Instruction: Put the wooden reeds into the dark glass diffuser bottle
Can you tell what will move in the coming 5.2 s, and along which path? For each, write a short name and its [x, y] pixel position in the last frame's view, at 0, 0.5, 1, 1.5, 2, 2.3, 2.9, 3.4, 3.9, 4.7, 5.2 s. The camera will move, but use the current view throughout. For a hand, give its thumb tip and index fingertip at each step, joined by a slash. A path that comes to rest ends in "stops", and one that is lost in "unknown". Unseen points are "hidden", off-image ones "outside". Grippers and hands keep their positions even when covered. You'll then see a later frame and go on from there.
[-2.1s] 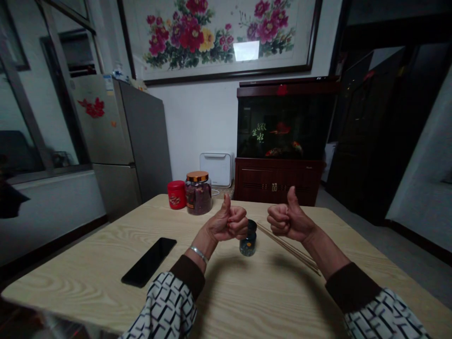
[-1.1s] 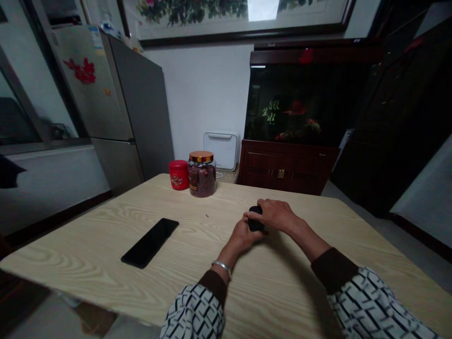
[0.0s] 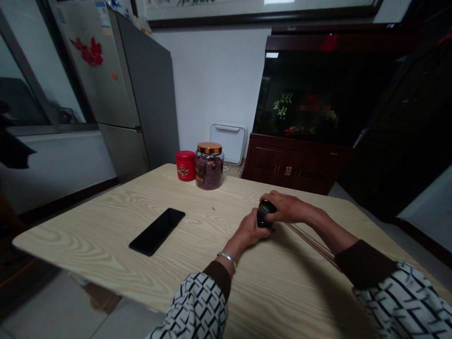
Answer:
round dark bottle cap: [267, 208] [272, 190] [280, 245] [275, 249] stops
thin wooden reed: hidden hidden hidden hidden hidden [302, 201] [299, 176] [277, 185] stops
thin wooden reed: hidden hidden hidden hidden hidden hidden hidden hidden hidden [313, 182] [298, 180]
right hand: [265, 218]/[260, 200] [271, 203]/[268, 187] [277, 249]/[284, 236] [301, 226]/[300, 226] [299, 228]/[297, 231] [303, 205]/[302, 206] [289, 184]/[289, 184] [290, 202]/[288, 204] [297, 223]/[296, 225] [310, 181]/[312, 178] [287, 187]/[289, 185]

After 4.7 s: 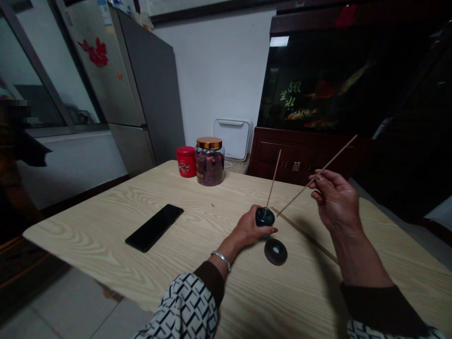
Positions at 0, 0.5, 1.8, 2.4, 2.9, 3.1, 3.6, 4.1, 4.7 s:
thin wooden reed: [316, 176] [298, 174] [272, 181] stops
thin wooden reed: hidden hidden hidden [323, 174] [291, 180] [274, 183] stops
thin wooden reed: hidden hidden hidden hidden hidden hidden hidden [308, 225] [305, 180]
right hand: [316, 176]/[318, 173] [289, 183]/[292, 180] [296, 222]/[296, 225] [326, 172]/[326, 174] [291, 181]/[293, 184] [279, 191]/[282, 195] [295, 225]/[294, 226] [300, 212]/[300, 214] [307, 177]/[312, 177]

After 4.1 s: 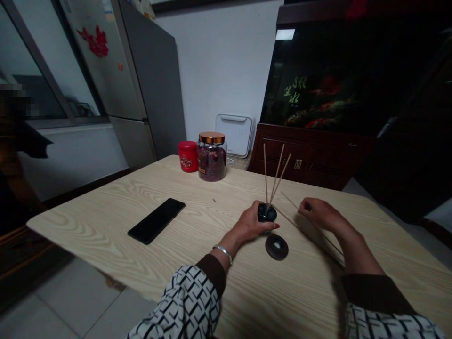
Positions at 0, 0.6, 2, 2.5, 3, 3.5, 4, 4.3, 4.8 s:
thin wooden reed: [310, 221] [312, 175] [281, 178] stops
thin wooden reed: hidden hidden hidden hidden [327, 169] [295, 176] [284, 180] stops
thin wooden reed: hidden hidden hidden hidden [306, 238] [306, 238] [306, 238] [305, 236] [318, 181]
right hand: [302, 209]/[302, 211] [312, 173]/[317, 173] unknown

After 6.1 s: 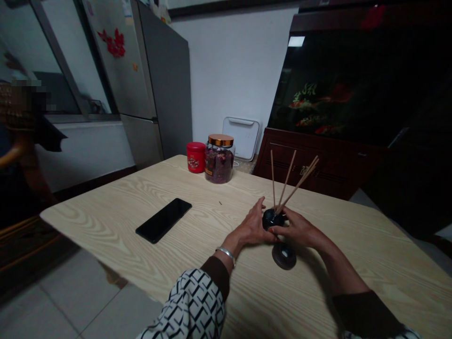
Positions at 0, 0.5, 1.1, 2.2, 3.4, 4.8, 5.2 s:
dark glass diffuser bottle: [273, 221] [274, 202] [282, 206] [282, 206] hidden [272, 218] [271, 218]
round dark bottle cap: [284, 255] [284, 255] [284, 255] [284, 255] [284, 255] [276, 200] [276, 204]
thin wooden reed: [273, 181] [276, 167] [283, 164] [283, 164] hidden hidden hidden
thin wooden reed: [287, 181] [286, 168] [297, 165] [297, 165] hidden hidden hidden
left hand: [281, 242]/[264, 197] [271, 224]/[261, 200] [290, 185]/[293, 159] [269, 191]/[269, 170] unknown
right hand: [274, 227]/[272, 213] [272, 202]/[274, 193] [353, 178]/[338, 161] [341, 194]/[326, 178] [319, 167]/[316, 178] [276, 203]/[287, 200] [274, 209]/[272, 194]

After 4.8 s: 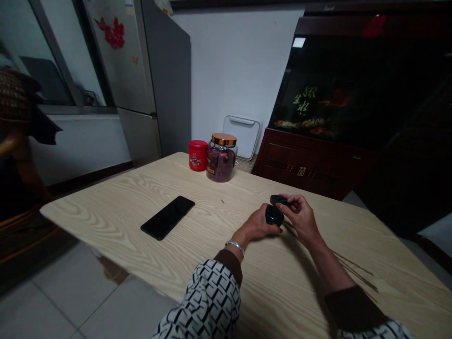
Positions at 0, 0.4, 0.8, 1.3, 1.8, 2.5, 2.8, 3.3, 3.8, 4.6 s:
dark glass diffuser bottle: [274, 218] [273, 217] [274, 217] [273, 216] [274, 217] [274, 218] [274, 219] [279, 230] stops
round dark bottle cap: [279, 201] [279, 204] [280, 205] [278, 206] [279, 207] [279, 206] [280, 206] [284, 213] stops
left hand: [283, 232]/[274, 211] [282, 232]/[275, 209] [282, 232]/[276, 210] [282, 232]/[276, 210] [280, 232]/[276, 210] [281, 231]/[276, 211] [281, 232]/[276, 211] [261, 226]/[254, 216] [313, 60]/[307, 145] [270, 189]/[266, 202]
right hand: [279, 203]/[289, 201] [277, 209]/[275, 195] [280, 220]/[275, 188] [283, 220]/[283, 184] [281, 215]/[275, 193] [275, 210]/[275, 201] [275, 211]/[275, 202] [298, 213]/[294, 213] outside [309, 193]/[304, 209]

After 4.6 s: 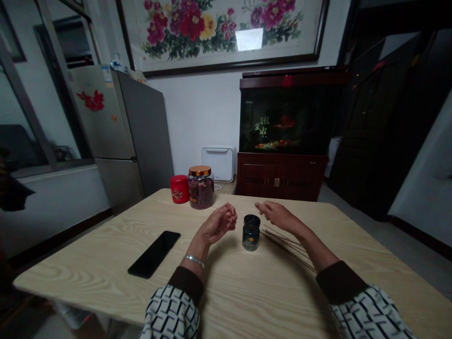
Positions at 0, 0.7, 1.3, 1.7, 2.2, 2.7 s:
left hand: [231, 205]/[233, 216] [258, 239]/[252, 226] stops
right hand: [258, 202]/[262, 214] [247, 228]/[242, 207] [246, 226]/[248, 217] [245, 222]/[250, 214] stops

